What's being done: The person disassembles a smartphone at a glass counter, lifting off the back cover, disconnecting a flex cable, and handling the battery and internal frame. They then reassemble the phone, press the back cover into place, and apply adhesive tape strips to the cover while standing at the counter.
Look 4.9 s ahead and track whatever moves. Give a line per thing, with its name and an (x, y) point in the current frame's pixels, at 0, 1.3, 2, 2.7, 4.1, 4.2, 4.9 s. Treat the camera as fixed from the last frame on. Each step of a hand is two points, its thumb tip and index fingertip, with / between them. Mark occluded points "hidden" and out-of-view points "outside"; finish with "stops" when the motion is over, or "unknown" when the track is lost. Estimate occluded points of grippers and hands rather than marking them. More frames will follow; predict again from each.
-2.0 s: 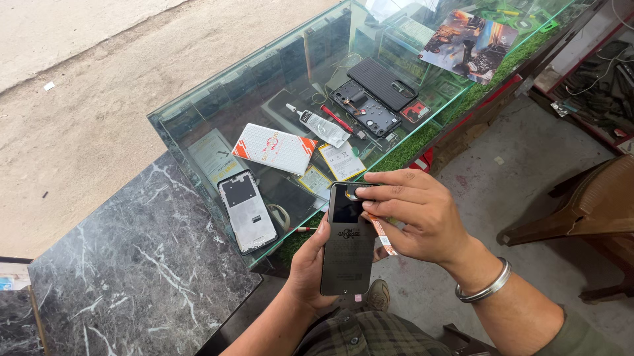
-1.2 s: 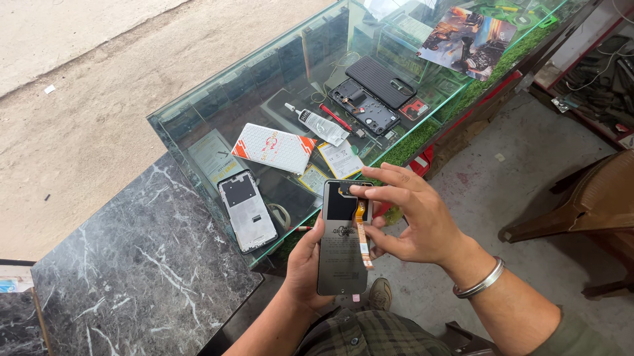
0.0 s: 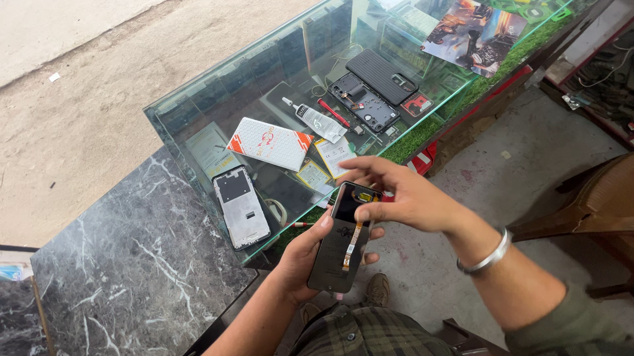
black phone display panel with orange flex cable: (343, 237) (300, 182) (295, 184) (303, 186) (321, 210) (321, 210) (315, 203)
phone mid-frame with circuit board: (241, 207) (241, 207) (248, 205) (226, 222) (261, 214) (263, 215) (290, 222)
left hand: (328, 213)/(360, 199) (195, 239)/(201, 224) (218, 204)/(218, 198) (171, 209)/(231, 184) (240, 221)/(226, 170) (242, 222)/(230, 170) (277, 227)/(266, 177)
right hand: (359, 218)/(341, 168) (319, 157)/(276, 174) (308, 162)/(274, 176) (332, 158)/(284, 170) (334, 241)/(326, 178) (334, 241)/(325, 177) (329, 230)/(322, 167)

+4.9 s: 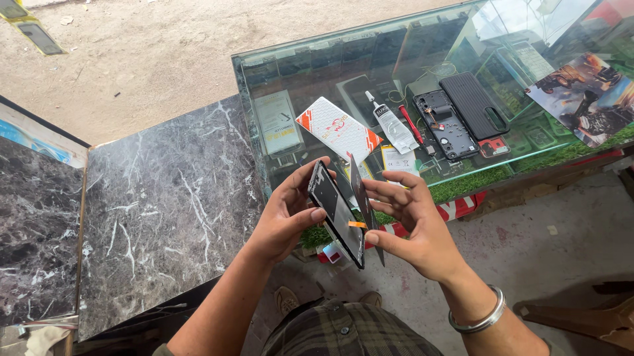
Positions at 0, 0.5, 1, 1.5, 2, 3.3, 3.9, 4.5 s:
black phone display panel with orange flex cable: (365, 205) (348, 202) (341, 209) (340, 214) (339, 216) (335, 212) (348, 192) (352, 210)
phone mid-frame with circuit board: (337, 214) (333, 210) (327, 214) (329, 221) (328, 222) (326, 224) hidden hidden
left hand: (323, 213)/(325, 161) (322, 212)/(326, 161) (318, 212)/(323, 161) (316, 213)/(321, 164) (317, 212)/(321, 165) (315, 210)/(322, 165) (325, 189)/(325, 174) (332, 185)/(337, 178)
right hand: (370, 237)/(384, 173) (355, 230)/(370, 167) (347, 239)/(364, 171) (345, 243)/(361, 175) (344, 244)/(357, 180) (338, 249)/(335, 205) (337, 229)/(354, 185) (367, 183)/(373, 158)

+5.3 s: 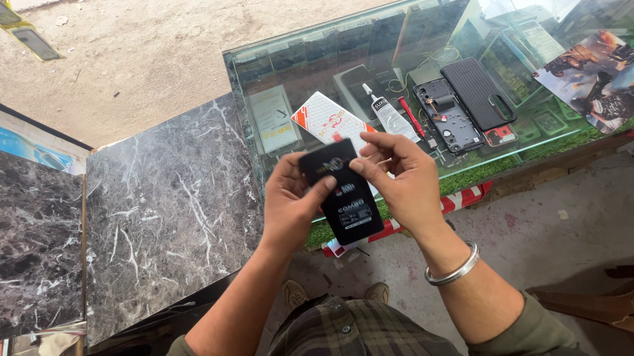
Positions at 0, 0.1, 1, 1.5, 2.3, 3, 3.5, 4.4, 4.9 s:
black phone display panel with orange flex cable: (342, 192) (332, 182) (307, 164) (307, 167) (311, 169) (317, 170) hidden hidden hidden
phone mid-frame with circuit board: hidden hidden hidden hidden (308, 185) (322, 163) (313, 176) (322, 198) (325, 199)
left hand: (333, 180)/(321, 162) (315, 167)/(302, 149) (278, 159)/(265, 152) (279, 160)/(266, 157) (289, 154)/(269, 150) (305, 164)/(293, 152) (302, 180)/(301, 159) (316, 229)/(316, 186) (323, 234)/(322, 195)
right hand: (360, 167)/(365, 141) (378, 153)/(370, 143) (352, 183)/(355, 168) (358, 178)/(355, 171) (348, 187)/(345, 175) (340, 208)/(346, 187) (349, 221)/(338, 197) (336, 206)/(342, 182) (328, 214)/(340, 174)

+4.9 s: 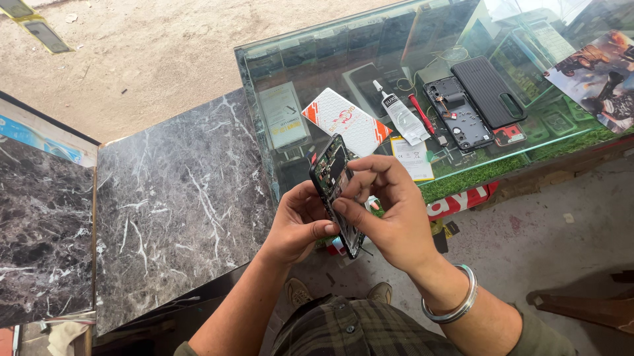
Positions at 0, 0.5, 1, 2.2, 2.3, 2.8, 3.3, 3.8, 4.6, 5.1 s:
phone mid-frame with circuit board: (336, 193) (336, 194) (334, 194) (333, 197) (333, 197) (328, 197) (323, 191) (328, 192) (332, 196) (334, 199)
left hand: (333, 227)/(332, 190) (329, 226)/(332, 185) (325, 223)/(329, 179) (326, 224)/(328, 181) (325, 222)/(327, 182) (319, 214)/(322, 180) (293, 204)/(325, 167) (300, 203)/(331, 164) (309, 203)/(334, 170) (312, 208)/(336, 174)
right hand: (338, 207)/(351, 167) (347, 201)/(355, 192) (344, 206)/(368, 182) (340, 202)/(333, 176) (340, 203)/(334, 176) (341, 200)/(330, 172) (357, 217)/(335, 193) (345, 238)/(330, 214) (337, 213)/(327, 181) (340, 205)/(332, 177)

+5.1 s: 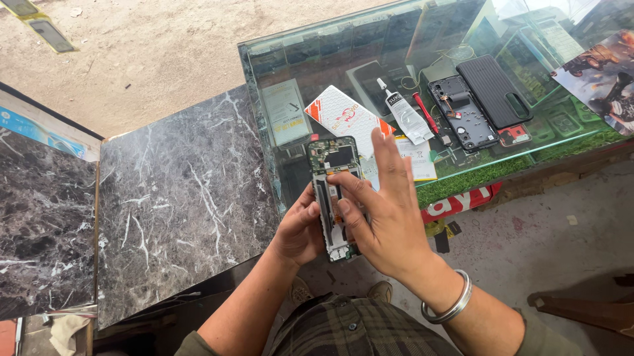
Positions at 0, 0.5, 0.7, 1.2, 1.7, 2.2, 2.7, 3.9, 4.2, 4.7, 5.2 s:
phone mid-frame with circuit board: (336, 198) (336, 199) (336, 198) (336, 200) (338, 200) (337, 202) (333, 198) (312, 168) stops
white phone battery with yellow edges: (418, 158) (418, 158) (418, 158) (418, 158) (418, 158) (418, 158) (418, 158) (418, 158) (418, 158) (418, 158) (405, 186)
left hand: (314, 206)/(338, 172) (314, 206)/(335, 175) (313, 206)/(331, 178) (314, 206)/(333, 179) (314, 208)/(334, 178) (318, 208)/(334, 179) (312, 208)/(328, 176) (306, 195)/(306, 150) (304, 193)/(302, 149) (296, 186)/(298, 148) (296, 185)/(299, 147)
right hand: (342, 203)/(334, 176) (340, 204)/(334, 176) (340, 204)/(333, 177) (339, 210)/(328, 181) (338, 212)/(329, 182) (341, 210)/(331, 183) (340, 207)/(321, 179) (321, 216)/(326, 188) (326, 215)/(329, 194) (401, 177)/(440, 135) (417, 181)/(411, 173)

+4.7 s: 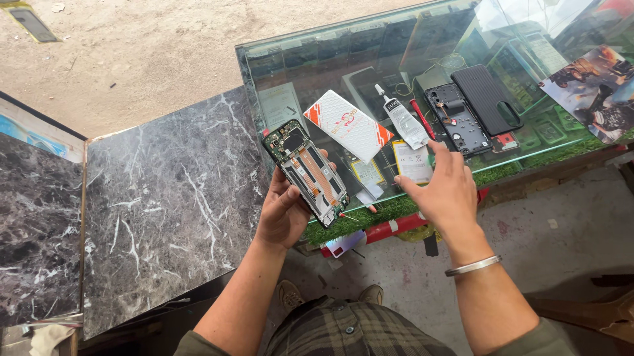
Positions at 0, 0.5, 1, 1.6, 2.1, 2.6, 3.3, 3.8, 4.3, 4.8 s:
phone mid-frame with circuit board: (306, 173) (308, 173) (310, 175) (315, 179) (316, 181) (320, 183) (320, 183) (321, 184) (325, 184) (327, 185)
white phone battery with yellow edges: (412, 161) (405, 190) (331, 181) (326, 186) (323, 190) (325, 193) (325, 193) (324, 194) (328, 194) (330, 193)
left hand: (296, 189)/(298, 151) (296, 189)/(298, 151) (297, 194)/(302, 161) (298, 195)/(304, 160) (301, 195)/(303, 161) (305, 199)/(309, 163) (306, 195)/(310, 158) (305, 197)/(312, 160) (308, 193)/(310, 165) (309, 191)/(314, 166)
right hand: (398, 182)/(435, 141) (414, 186)/(407, 178) (348, 179)/(344, 149) (342, 184)/(337, 154) (339, 188)/(336, 157) (341, 186)/(341, 165) (336, 192)/(337, 169) (333, 196)/(329, 159) stops

